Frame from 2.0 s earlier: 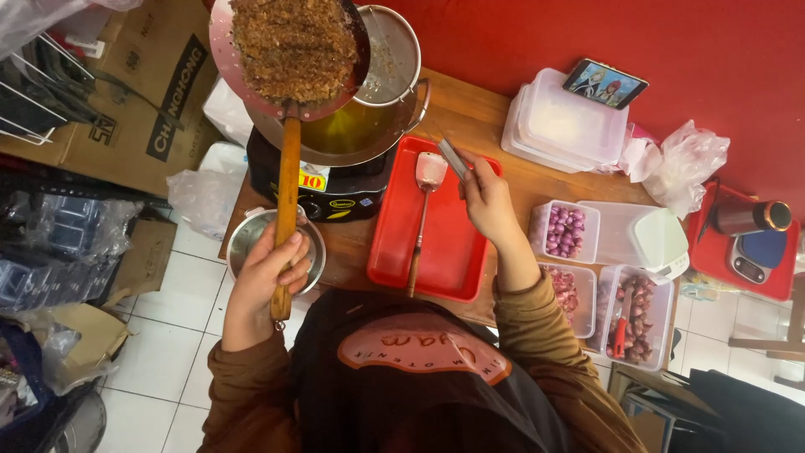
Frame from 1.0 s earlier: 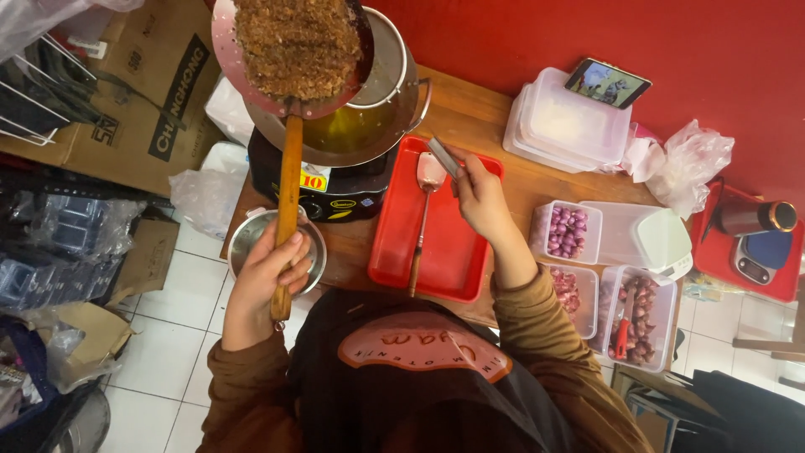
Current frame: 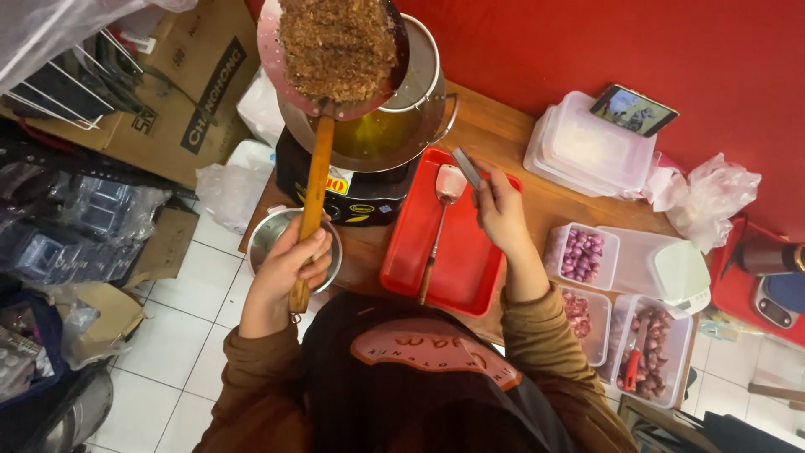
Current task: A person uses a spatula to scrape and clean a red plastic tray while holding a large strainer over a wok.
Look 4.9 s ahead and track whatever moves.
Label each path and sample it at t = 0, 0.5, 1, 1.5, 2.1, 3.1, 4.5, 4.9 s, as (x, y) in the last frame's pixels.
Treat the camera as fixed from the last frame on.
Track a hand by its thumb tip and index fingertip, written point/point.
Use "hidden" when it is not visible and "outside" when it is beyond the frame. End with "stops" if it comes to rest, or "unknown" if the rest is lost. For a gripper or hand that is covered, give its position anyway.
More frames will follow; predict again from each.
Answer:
large perforated strainer with wooden handle holding fried shallots: (332, 62) (338, 59) (347, 57) (356, 59) (352, 59) (350, 64) stops
small fine-mesh sieve with grey handle: (415, 68) (416, 68) (418, 80) (422, 86) (419, 81) (418, 87) (413, 93) (413, 95)
left hand: (322, 233)/(329, 215) (328, 230)/(334, 214) (330, 227)/(338, 211) (336, 229)/(345, 212) stops

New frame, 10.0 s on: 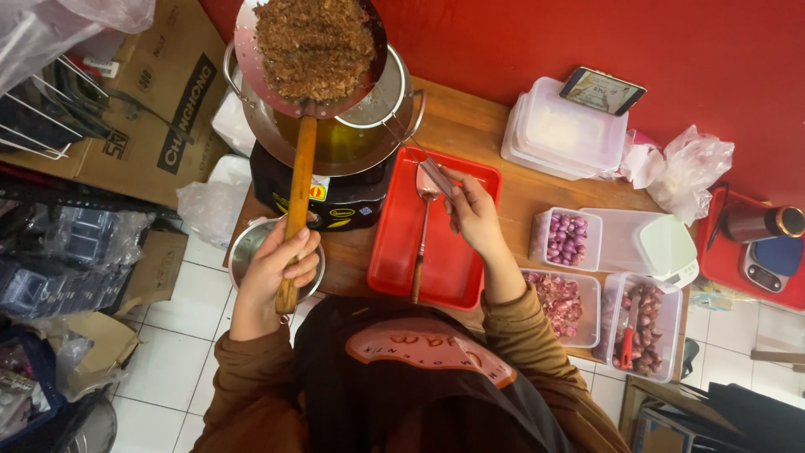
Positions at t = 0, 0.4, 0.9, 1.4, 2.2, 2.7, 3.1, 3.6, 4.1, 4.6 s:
large perforated strainer with wooden handle holding fried shallots: (311, 62) (312, 61) (311, 62) (308, 57) (305, 57) (298, 62) (276, 34) (288, 56) (287, 56) (282, 58)
small fine-mesh sieve with grey handle: (382, 91) (384, 91) (383, 93) (384, 82) (392, 68) (398, 57) (393, 47) (404, 40) (385, 31) (373, 64)
left hand: (306, 232)/(316, 216) (307, 231)/(317, 216) (307, 232)/(316, 216) (304, 233)/(315, 216) (304, 232)/(313, 214) (299, 231)/(308, 216) (285, 239)/(294, 211) (292, 238)/(300, 215) (292, 236)/(300, 218) (291, 237)/(296, 220)
right hand: (459, 190)/(444, 169) (459, 190)/(446, 170) (459, 192)/(445, 171) (430, 209)/(423, 184) (443, 197)/(433, 184) (454, 192)/(446, 172) (457, 187)/(449, 165) (465, 184)/(458, 160) (441, 144)/(435, 101) (433, 151)/(430, 137)

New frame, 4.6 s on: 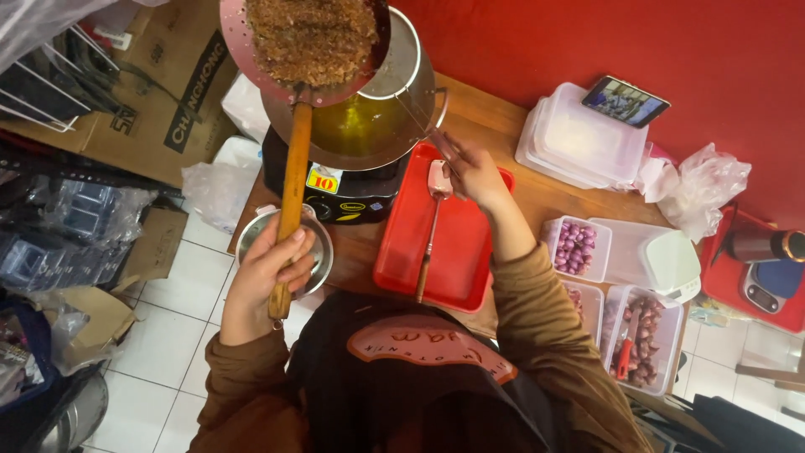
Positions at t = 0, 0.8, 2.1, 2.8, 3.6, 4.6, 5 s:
large perforated strainer with wooden handle holding fried shallots: (304, 47) (324, 49) (319, 46) (314, 40) (321, 44) (320, 48) (321, 51)
small fine-mesh sieve with grey handle: (394, 57) (412, 62) (413, 52) (414, 51) (411, 62) stops
right hand: (449, 151)/(446, 136) (473, 189)/(466, 159) (477, 183)/(468, 152) (478, 182)/(469, 151) (474, 187)/(465, 156) stops

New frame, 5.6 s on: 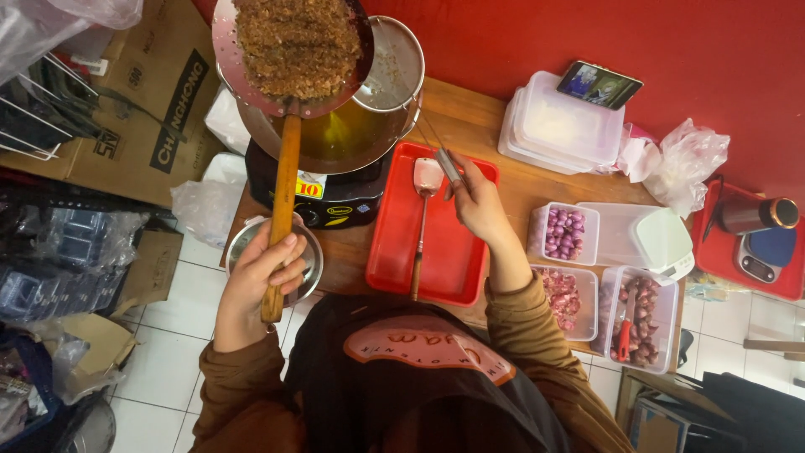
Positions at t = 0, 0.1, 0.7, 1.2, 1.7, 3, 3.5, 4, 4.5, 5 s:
large perforated strainer with wooden handle holding fried shallots: (293, 60) (294, 60) (296, 60) (294, 54) (285, 44) (295, 57) stops

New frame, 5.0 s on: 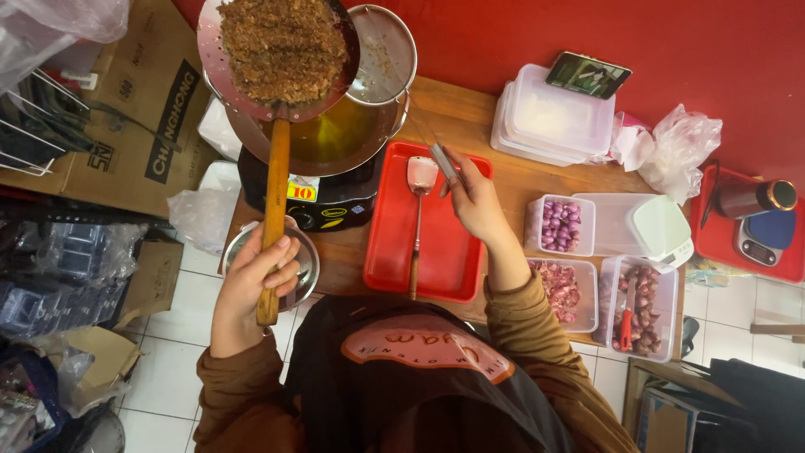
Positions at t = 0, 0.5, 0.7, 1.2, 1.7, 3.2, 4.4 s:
large perforated strainer with wooden handle holding fried shallots: (279, 63) (275, 62) (268, 56) (255, 45) (254, 46) (250, 74) (226, 71)
small fine-mesh sieve with grey handle: (376, 57) (372, 58) (370, 54) (376, 38) (376, 38) (375, 44) (380, 50)
left hand: (287, 242)/(295, 219) (285, 242)/(292, 219) (284, 244)/(289, 219) (274, 245)/(283, 220) (273, 244)/(281, 220) (259, 246)/(262, 227) (217, 245)/(225, 226)
right hand: (455, 181)/(444, 148) (453, 180)/(442, 147) (453, 179)/(442, 147) (459, 174)/(446, 139) (458, 174)/(446, 139) (447, 183)/(439, 150) (433, 201)/(430, 167)

